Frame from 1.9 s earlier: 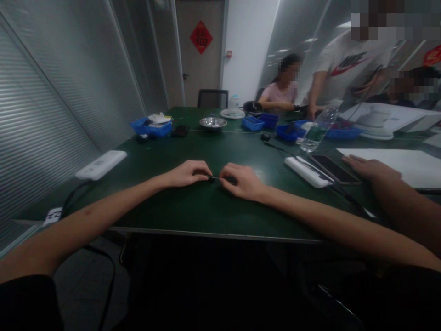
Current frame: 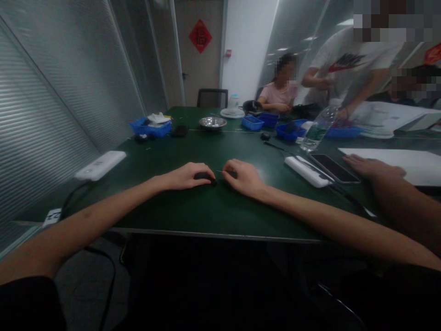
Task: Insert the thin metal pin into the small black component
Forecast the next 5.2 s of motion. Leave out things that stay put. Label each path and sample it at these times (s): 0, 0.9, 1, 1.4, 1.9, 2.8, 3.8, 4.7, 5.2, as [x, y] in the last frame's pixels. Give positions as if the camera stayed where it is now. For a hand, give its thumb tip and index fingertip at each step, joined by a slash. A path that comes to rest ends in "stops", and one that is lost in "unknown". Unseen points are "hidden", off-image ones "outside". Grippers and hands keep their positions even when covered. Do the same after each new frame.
small black component: [213, 180] [158, 148] [158, 148] [158, 149] [197, 165] [213, 179] [215, 176] [172, 154] [164, 151]
left hand: [210, 185]/[217, 181] [157, 149]/[158, 146] [156, 148]/[157, 146] [157, 151]/[155, 147] [193, 165]/[195, 162] [209, 180]/[216, 178] [211, 179]/[218, 175] [170, 156]/[173, 152] [164, 155]/[166, 148]
right hand: [225, 174]/[225, 173] [224, 175]/[224, 175] [224, 176]/[224, 175] [224, 176]/[224, 176] [222, 179]/[221, 176] [221, 182]/[219, 179] [228, 169]/[228, 170] stops

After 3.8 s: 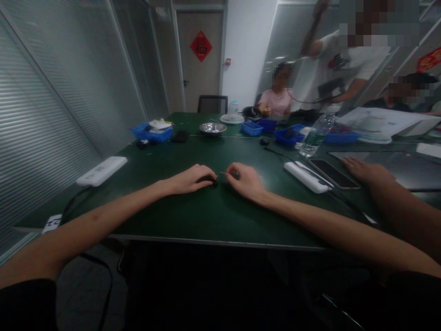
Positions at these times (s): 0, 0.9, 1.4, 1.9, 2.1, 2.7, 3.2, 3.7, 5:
small black component: [214, 182] [173, 160] [165, 157] [166, 156] [165, 157] [203, 178] [209, 185] [214, 186] [203, 174]
thin metal pin: [223, 173] [221, 174] [220, 175] [220, 176] [219, 177] [216, 180] [215, 185] [217, 186] [220, 173]
left hand: [211, 185]/[218, 181] [171, 162]/[173, 158] [165, 161]/[167, 154] [165, 158]/[167, 154] [163, 156]/[163, 154] [202, 174]/[205, 176] [206, 187]/[210, 184] [210, 188]/[215, 185] [200, 175]/[205, 170]
right hand: [227, 175]/[228, 176] [226, 177]/[226, 177] [226, 178]/[226, 177] [225, 179]/[226, 178] [225, 179]/[225, 179] [222, 184]/[222, 182] [223, 189]/[220, 186] [221, 189]/[218, 187] [226, 177]/[225, 177]

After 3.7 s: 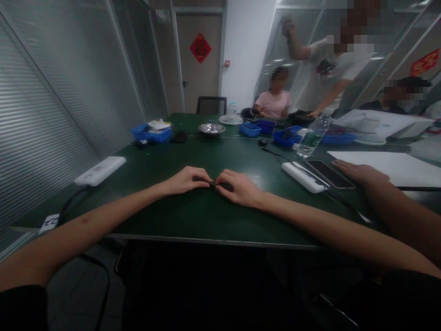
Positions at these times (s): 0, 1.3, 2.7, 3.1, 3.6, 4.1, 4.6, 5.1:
small black component: [212, 186] [201, 174] [171, 157] [168, 157] [165, 155] [164, 154] [164, 155] [167, 156]
thin metal pin: [216, 186] [219, 173] [217, 175] [216, 176] stops
left hand: [209, 187]/[214, 185] [199, 174]/[204, 170] [170, 159]/[172, 156] [168, 159]/[171, 153] [165, 157]/[165, 154] [163, 156]/[164, 150] [164, 158]/[165, 152] [167, 158]/[167, 155]
right hand: [219, 189]/[217, 186] [225, 177]/[223, 176] [224, 178]/[222, 178] [223, 179]/[222, 179] [223, 180]/[222, 180] stops

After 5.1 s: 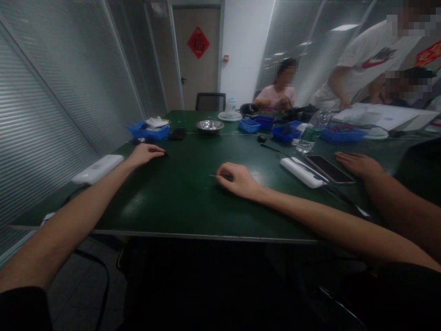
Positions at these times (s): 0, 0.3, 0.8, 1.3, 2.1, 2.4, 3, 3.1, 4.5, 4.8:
small black component: [165, 154] [200, 172] [207, 182] [209, 181] [207, 182] [209, 183] [209, 181] [208, 180] [182, 152] [198, 168]
left hand: [165, 155]/[165, 152] [196, 173]/[199, 170] [203, 183]/[207, 180] [207, 186]/[214, 176] [203, 182]/[206, 181] [205, 183]/[209, 182] [206, 186]/[212, 179] [205, 184]/[212, 174] [181, 155]/[181, 151] [194, 170]/[198, 167]

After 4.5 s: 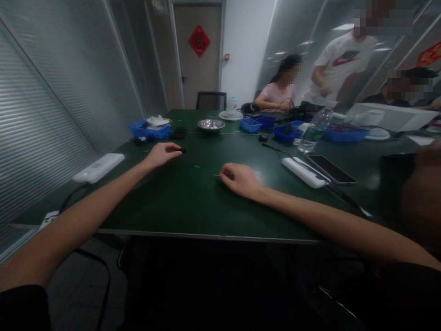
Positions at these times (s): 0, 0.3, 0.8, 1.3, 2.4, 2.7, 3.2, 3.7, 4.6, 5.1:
small black component: [183, 151] [199, 168] [190, 163] [152, 151] [151, 151] [149, 151] [150, 151] [202, 169] [208, 180] [208, 180]
left hand: [182, 154]/[182, 150] [195, 170]/[199, 167] [187, 164]/[193, 158] [153, 155]/[154, 151] [147, 152]/[149, 148] [147, 153]/[147, 146] [148, 152]/[148, 150] [196, 169]/[200, 167] [205, 180]/[210, 178] [205, 179]/[211, 178]

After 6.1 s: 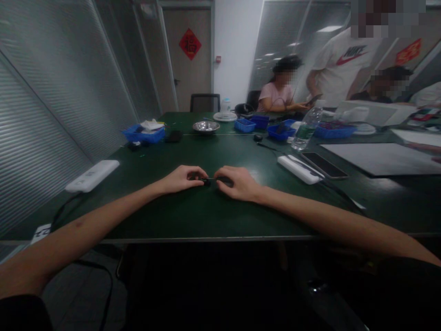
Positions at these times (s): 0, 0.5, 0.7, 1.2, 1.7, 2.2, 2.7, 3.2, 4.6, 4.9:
small black component: [207, 183] [208, 184] [209, 185] [207, 181] [207, 171] [193, 161] [163, 162] [154, 160] stops
thin metal pin: [212, 179] [212, 182] [212, 181] [215, 172] stops
left hand: [205, 185]/[208, 178] [205, 185]/[209, 182] [207, 187]/[210, 180] [205, 182]/[205, 179] [211, 175]/[210, 170] [193, 167]/[195, 161] [161, 164]/[163, 159] [153, 163]/[157, 161] stops
right hand: [219, 184]/[215, 180] [217, 187]/[213, 182] [217, 185]/[212, 181] [222, 176]/[221, 173] stops

